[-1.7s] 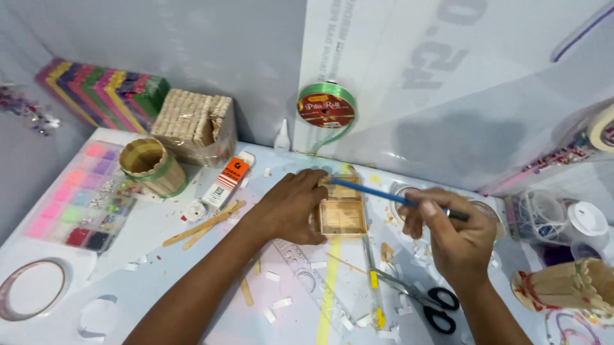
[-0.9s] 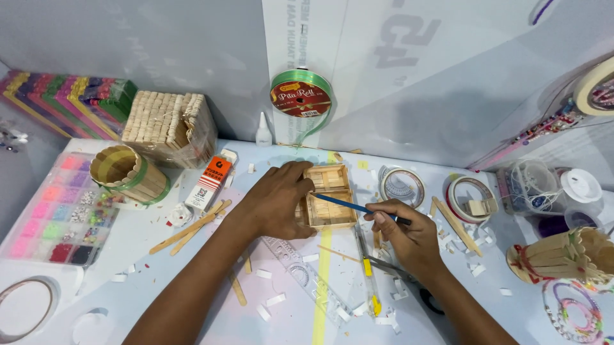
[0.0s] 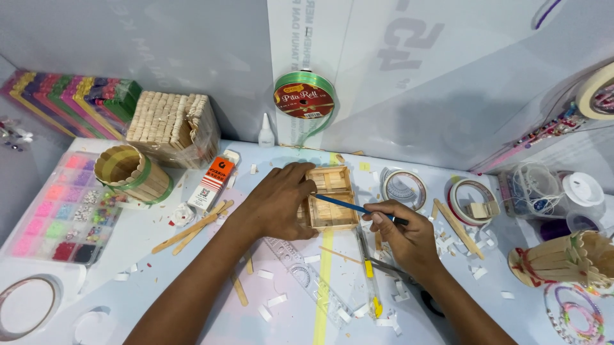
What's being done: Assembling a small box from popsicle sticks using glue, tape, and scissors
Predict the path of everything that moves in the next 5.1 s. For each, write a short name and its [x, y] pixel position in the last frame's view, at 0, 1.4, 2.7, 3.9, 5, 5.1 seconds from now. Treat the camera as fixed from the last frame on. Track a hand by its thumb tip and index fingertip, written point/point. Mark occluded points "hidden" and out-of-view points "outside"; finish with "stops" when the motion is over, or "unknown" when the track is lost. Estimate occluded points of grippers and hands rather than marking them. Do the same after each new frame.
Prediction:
popsicle-stick box with dividers: [324, 198] [324, 198] [324, 198] [324, 198] [321, 208] [318, 210]
blue pencil: [359, 209] [361, 212] [359, 214] [404, 197] [394, 271] [382, 276]
left hand: [312, 233]/[315, 192] [311, 233]/[316, 192] [312, 234]/[315, 192] [310, 234]/[315, 189] [301, 213]/[293, 166] [296, 209]/[293, 165]
right hand: [377, 213]/[366, 206] [377, 217]/[367, 207] [375, 220]/[364, 212] [421, 199]/[417, 194] [377, 232]/[384, 240] [377, 222]/[387, 232]

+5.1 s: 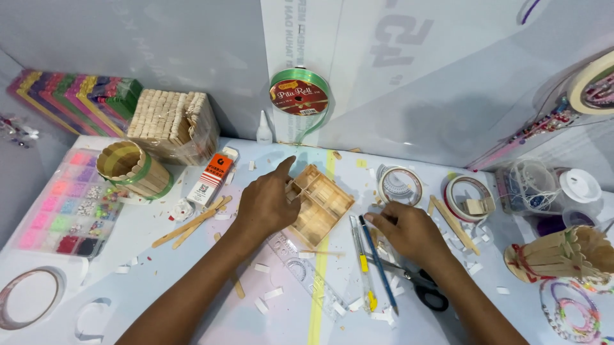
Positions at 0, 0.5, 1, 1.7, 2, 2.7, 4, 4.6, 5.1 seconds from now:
popsicle-stick box with dividers: [314, 205] [309, 212] [313, 224] [319, 217] [322, 206] [325, 206] [315, 197] stops
black-handled scissors: [409, 275] [409, 275] [409, 275] [409, 275] [409, 275] [409, 275] [409, 275] [406, 271] [437, 270]
small cut piece of popsicle stick: [297, 194] [300, 193] [309, 202] [309, 198] [308, 190] [315, 193] [349, 198] [312, 184] [312, 190]
left hand: [293, 204]/[290, 160] [297, 201]/[305, 157] [306, 209]/[320, 162] [305, 204]/[315, 157] [303, 198]/[304, 150] [309, 200]/[311, 155] [348, 199]/[353, 194] [309, 188]/[312, 187] [309, 194]/[311, 190]
right hand: [373, 217]/[383, 227] [364, 219]/[359, 209] [362, 230]/[354, 220] [362, 220]/[357, 209] [364, 211]/[362, 199] [338, 201]/[334, 191] [357, 198]/[349, 198] [404, 282]/[403, 267] [374, 271]/[379, 262]

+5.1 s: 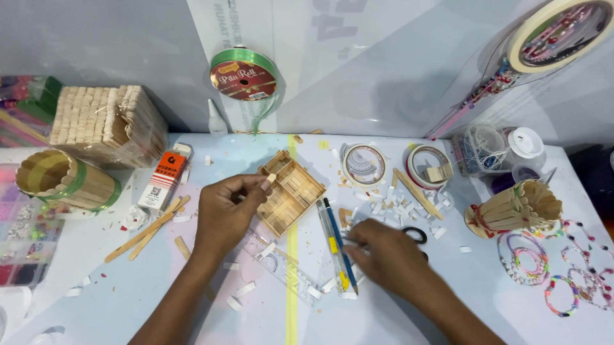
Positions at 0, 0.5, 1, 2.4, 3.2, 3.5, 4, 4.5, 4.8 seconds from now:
black-handled scissors: [405, 240] [405, 240] [391, 244] [332, 230] [316, 229] stops
small cut piece of popsicle stick: [271, 179] [282, 191] [294, 202] [289, 200] [294, 206] stops
left hand: [267, 184]/[270, 180] [301, 237]/[294, 248] [290, 204]/[295, 210] [284, 204]/[288, 207] [291, 208]/[295, 211] stops
right hand: [344, 252]/[349, 242] [337, 244]/[345, 239] [425, 260]/[400, 238] [339, 251]/[326, 220] [323, 251]/[310, 222] stops

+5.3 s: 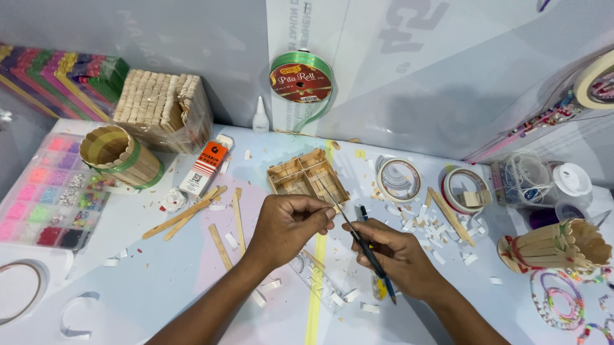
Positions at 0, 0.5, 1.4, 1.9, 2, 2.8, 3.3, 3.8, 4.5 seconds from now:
black-handled scissors: [355, 234] [356, 234] [356, 235] [360, 239] [361, 239] [415, 233] [395, 234] stops
small cut piece of popsicle stick: [335, 210] [336, 210] [336, 211] [337, 214] [338, 214] [318, 192] [309, 180] [311, 189] [296, 173]
left hand: [332, 212]/[335, 215] [333, 214]/[336, 214] [335, 215]/[337, 214] [337, 217]/[340, 215] [336, 217]/[340, 218] [313, 191]/[319, 185] [305, 184]/[307, 182] [304, 189]/[312, 184] [284, 178]/[282, 156]
right hand: [358, 258]/[347, 225] [359, 260]/[348, 224] [358, 259]/[349, 223] [361, 261]/[350, 228] [363, 264]/[353, 229] [422, 257]/[426, 242] [372, 225]/[369, 214] [317, 183]/[312, 180] [308, 175]/[308, 172]

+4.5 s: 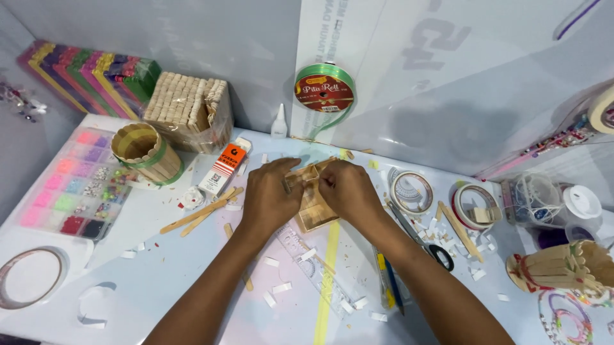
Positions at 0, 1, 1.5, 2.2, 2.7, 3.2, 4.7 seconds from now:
popsicle-stick box with dividers: [317, 195] [314, 194] [312, 194] [312, 194] [328, 198] stops
small cut piece of popsicle stick: [312, 179] hidden hidden hidden [345, 177] [348, 216] hidden
left hand: [302, 183]/[300, 162] [305, 186]/[299, 168] [305, 187]/[299, 168] [305, 186]/[299, 168] [300, 187]/[300, 163] [319, 234]/[322, 229] [289, 213]/[316, 169]
right hand: [324, 181]/[323, 179] [323, 187]/[330, 182] [325, 187]/[331, 182] [326, 188]/[328, 186] [343, 181]/[347, 174] [358, 208]/[349, 208] [318, 215]/[317, 215]

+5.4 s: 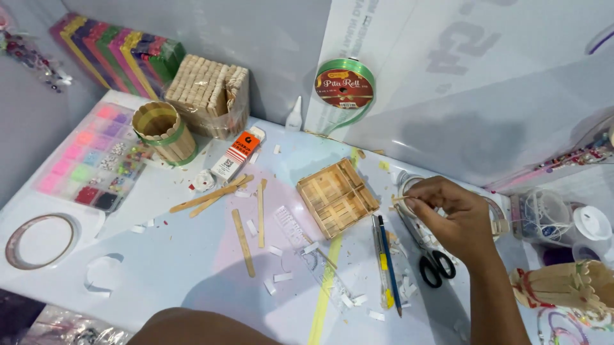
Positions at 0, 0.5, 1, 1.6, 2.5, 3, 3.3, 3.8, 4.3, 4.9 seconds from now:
right hand: [411, 201]/[407, 193] [420, 200]/[418, 190] [415, 200]/[414, 194] [353, 204]/[348, 203] [339, 208]/[337, 209] [337, 204]/[337, 207] [337, 204]/[337, 206] [337, 204]/[336, 207] [360, 196]/[358, 195] [356, 197]/[354, 198]

